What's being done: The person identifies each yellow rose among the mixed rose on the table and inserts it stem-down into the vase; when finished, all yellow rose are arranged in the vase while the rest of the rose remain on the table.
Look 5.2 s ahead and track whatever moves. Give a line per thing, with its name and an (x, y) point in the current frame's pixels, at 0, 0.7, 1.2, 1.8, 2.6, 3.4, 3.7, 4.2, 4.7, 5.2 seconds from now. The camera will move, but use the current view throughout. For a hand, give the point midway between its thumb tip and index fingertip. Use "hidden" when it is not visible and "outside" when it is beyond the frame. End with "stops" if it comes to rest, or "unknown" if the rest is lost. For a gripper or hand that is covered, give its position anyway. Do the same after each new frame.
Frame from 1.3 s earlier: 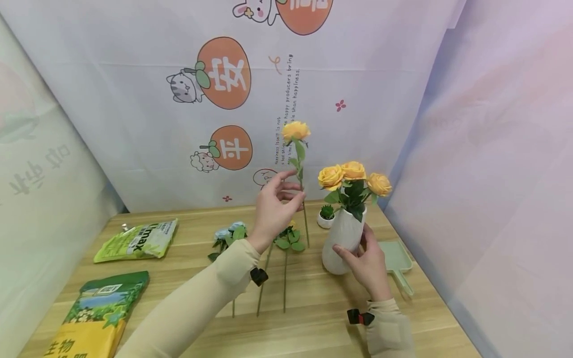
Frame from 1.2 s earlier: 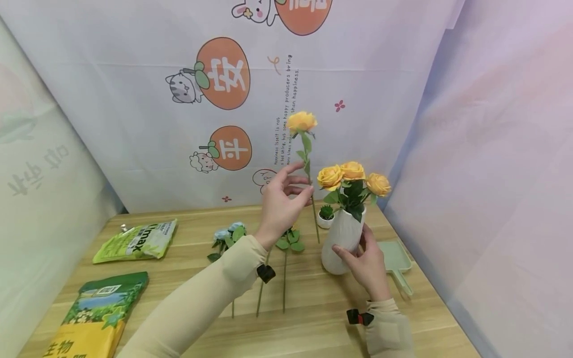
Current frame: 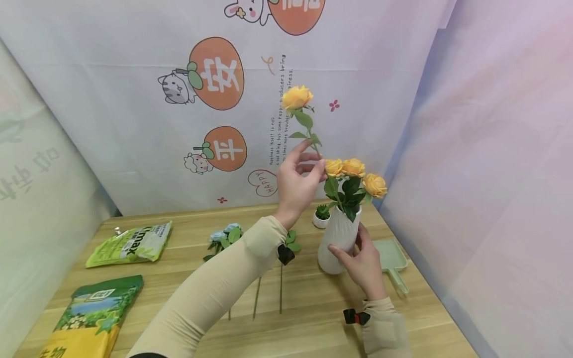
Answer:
yellow rose: (312, 139) (318, 149) (325, 172) (316, 177) (335, 189) (337, 192) stops
left hand: (326, 150) (331, 163) (338, 181) (323, 177) (331, 187) (330, 195) (321, 198) (302, 223) (294, 252) (294, 257)

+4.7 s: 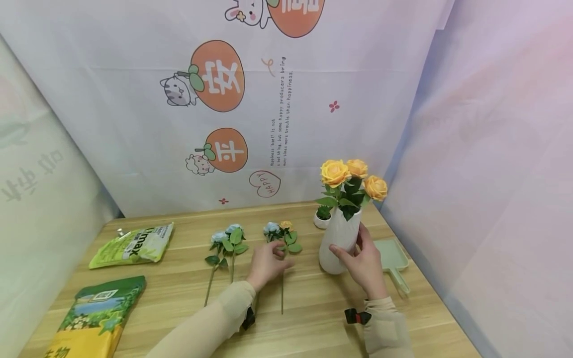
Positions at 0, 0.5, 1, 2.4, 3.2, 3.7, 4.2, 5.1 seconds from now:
yellow rose: (284, 254) (283, 253) (285, 252) (307, 202) (342, 150) (340, 145) (335, 143) (343, 178)
left hand: (295, 252) (295, 257) (293, 260) (315, 212) (353, 174) (352, 162) (348, 159) (351, 191)

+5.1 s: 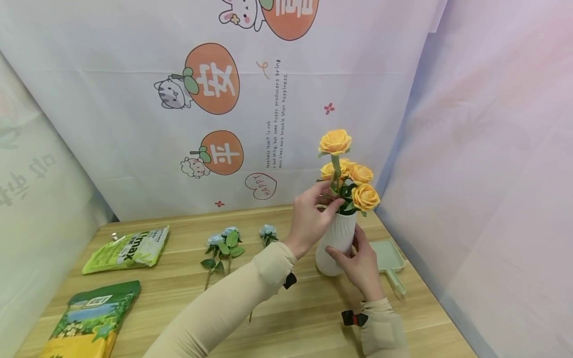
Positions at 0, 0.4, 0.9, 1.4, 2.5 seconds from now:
yellow rose: (338, 179) (332, 196) (336, 200) (343, 203) (345, 205)
left hand: (346, 192) (348, 191) (340, 199) (343, 205) (340, 205)

